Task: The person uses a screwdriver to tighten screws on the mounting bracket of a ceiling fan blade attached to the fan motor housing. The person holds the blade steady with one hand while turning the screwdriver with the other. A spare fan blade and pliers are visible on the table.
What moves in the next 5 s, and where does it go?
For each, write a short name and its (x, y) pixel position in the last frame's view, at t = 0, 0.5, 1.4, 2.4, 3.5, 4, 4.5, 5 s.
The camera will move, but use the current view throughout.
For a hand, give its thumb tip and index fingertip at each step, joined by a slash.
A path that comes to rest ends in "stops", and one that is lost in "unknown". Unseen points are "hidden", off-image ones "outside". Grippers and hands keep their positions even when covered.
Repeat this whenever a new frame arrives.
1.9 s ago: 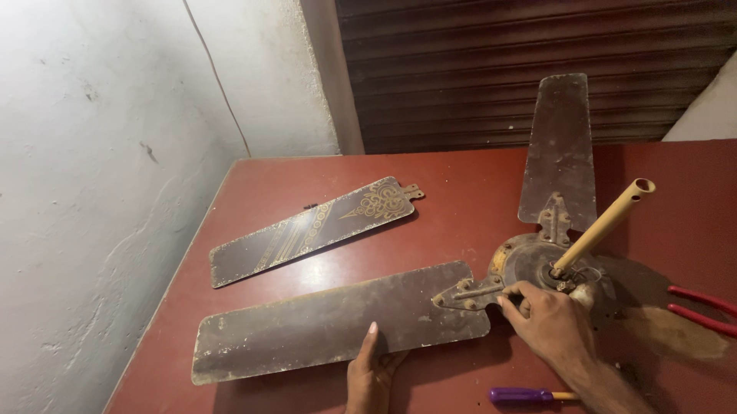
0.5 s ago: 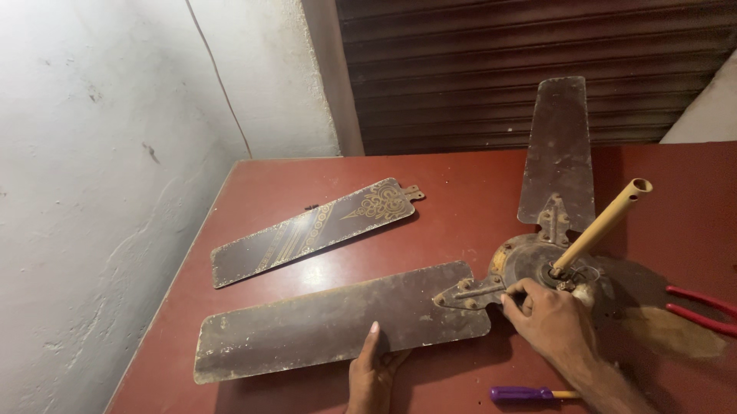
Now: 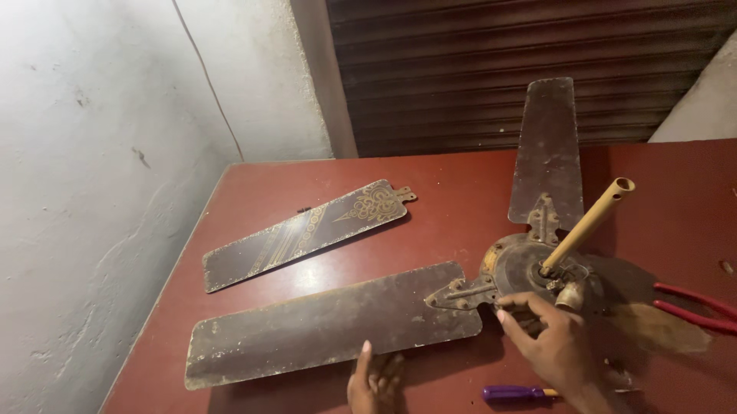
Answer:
small dark screw: (496, 307) (458, 363) (446, 369) (449, 333) stops
left hand: (364, 348)/(372, 342) (379, 354)/(429, 323) (362, 322)/(425, 268) (377, 296)/(439, 249) (368, 304)/(432, 254) stops
right hand: (505, 318)/(504, 304) (471, 376)/(474, 358) (468, 371)/(471, 341) (450, 343)/(454, 322) (473, 336)/(465, 312) (452, 340)/(453, 318) (448, 342)/(456, 328) (456, 344)/(448, 313)

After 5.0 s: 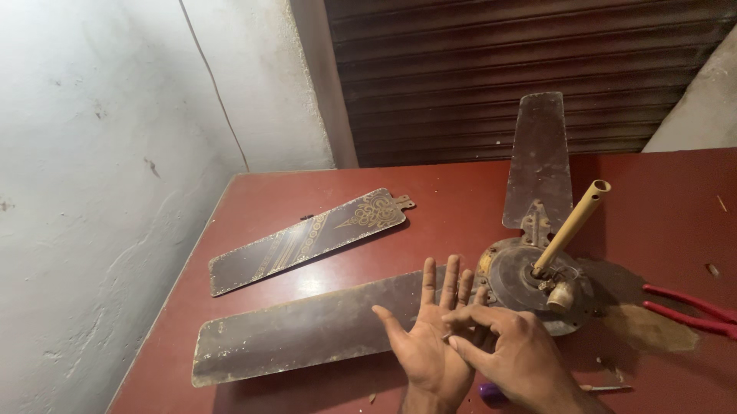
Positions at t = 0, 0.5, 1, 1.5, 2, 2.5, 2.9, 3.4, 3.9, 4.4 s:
small dark screw: (447, 336) (447, 335) (442, 328) (453, 303) (431, 272) (411, 266) (407, 266) (407, 267) (328, 233) (328, 233)
left hand: (370, 307)/(434, 259) (368, 306)/(432, 259) (375, 291)/(440, 252) (407, 277)/(393, 256) (409, 349)/(353, 267) (429, 382)/(367, 278) (431, 383)/(369, 279) (433, 380)/(370, 277) (420, 376)/(370, 282) (436, 336)/(388, 282)
right hand: (452, 343)/(445, 313) (454, 339)/(453, 317) (454, 343)/(451, 323) (462, 311)/(466, 300) (434, 278)/(437, 272) (417, 268)/(421, 262) (420, 268)/(421, 263) (417, 260)/(419, 255) (447, 295)/(449, 289) (482, 340)/(480, 318)

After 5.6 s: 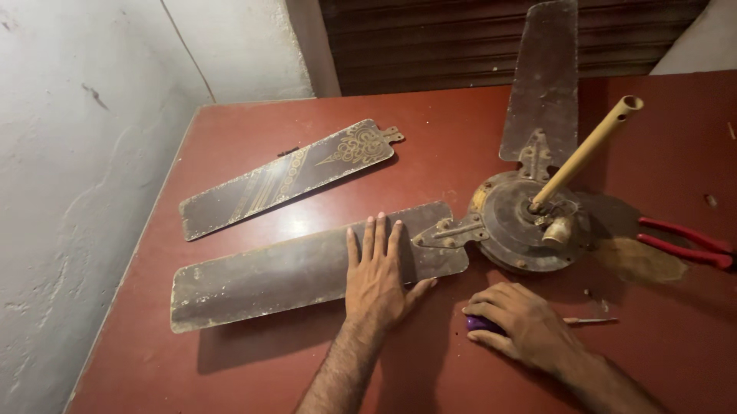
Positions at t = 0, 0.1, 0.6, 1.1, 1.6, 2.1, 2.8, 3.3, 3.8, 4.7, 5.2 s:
purple-handled screwdriver: (486, 323) (484, 327) (502, 287) (562, 201) (528, 189) stops
plain brown fan blade with bracket: (322, 268) (322, 268) (322, 268) (322, 268) (327, 287) stops
left hand: (434, 282)/(394, 221) (432, 286)/(391, 224) (435, 297)/(394, 236) (469, 325)/(450, 334) (418, 287)/(431, 287) stops
right hand: (472, 338)/(468, 310) (474, 344)/(466, 314) (492, 303)/(490, 277) (571, 174)/(590, 155) (535, 160)/(565, 149) (533, 160)/(566, 153) (535, 160)/(569, 151) (536, 159)/(569, 152) (531, 160)/(568, 150) (531, 160)/(560, 153) (532, 164)/(553, 145)

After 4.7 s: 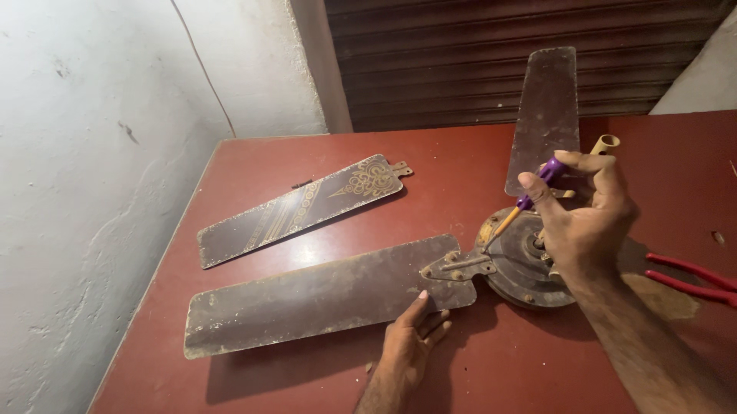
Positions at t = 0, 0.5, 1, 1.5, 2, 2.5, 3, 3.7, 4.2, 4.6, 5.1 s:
purple-handled screwdriver: (525, 202) (524, 205) (520, 211) (515, 216) (511, 220) (513, 220) (513, 222) (512, 224) (523, 211) (513, 226) (512, 211)
left hand: (423, 296)/(433, 301) (421, 293)/(430, 298) (419, 292)/(426, 293) (419, 292)/(427, 294) (419, 293)/(424, 296) (421, 295)/(426, 303) (421, 297)/(424, 299) stops
right hand: (529, 173)/(557, 166) (529, 177)/(550, 159) (528, 179)/(533, 174) (560, 163)/(532, 188) (550, 158)/(536, 198) (548, 160)/(542, 197) (544, 161)/(545, 195) (542, 164)/(544, 196) (546, 157)/(539, 174) (544, 172)/(547, 205) (536, 158)/(529, 176)

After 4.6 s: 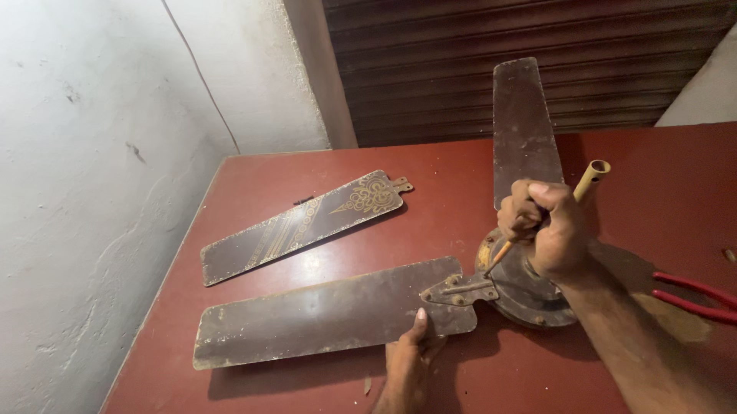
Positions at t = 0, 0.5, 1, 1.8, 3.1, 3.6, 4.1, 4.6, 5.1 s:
purple-handled screwdriver: (510, 241) (508, 227) (512, 220) (509, 224) stops
plain brown fan blade with bracket: (337, 314) (337, 315) (339, 320) (342, 328) (339, 334) (339, 334) stops
left hand: (421, 314)/(423, 309) (422, 315)/(425, 309) (424, 316)/(428, 314) (428, 318)/(423, 310) (430, 317)/(426, 312) (430, 318)/(425, 311) (429, 320)/(424, 313) (431, 319)/(423, 311) (439, 322)/(425, 313)
right hand: (540, 188)/(544, 220) (531, 175)/(525, 191) (543, 169)/(517, 191) (539, 177)/(524, 193) (537, 181)/(513, 203) (548, 174)/(515, 213) (536, 182)/(524, 200) (546, 178)/(512, 197) (534, 184)/(515, 193)

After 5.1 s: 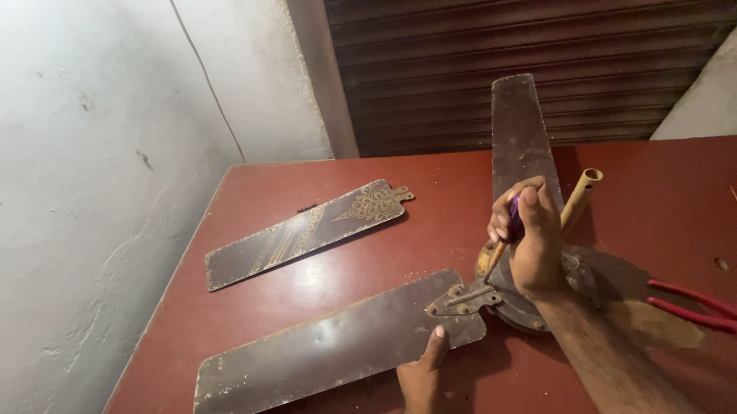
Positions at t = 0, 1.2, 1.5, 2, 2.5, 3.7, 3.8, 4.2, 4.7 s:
left hand: (439, 330)/(425, 320) (452, 336)/(432, 321) (451, 337)/(433, 327) (453, 337)/(433, 325) (452, 337)/(434, 328) (454, 333)/(436, 322) (453, 334)/(434, 325) (452, 337)/(434, 329) (451, 336)/(437, 333)
right hand: (533, 194)/(514, 203) (534, 195)/(511, 198) (556, 187)/(516, 200) (545, 186)/(526, 193) (544, 185)/(514, 196) (548, 184)/(514, 202) (553, 184)/(515, 202) (546, 191)/(533, 203) (548, 188)/(520, 202)

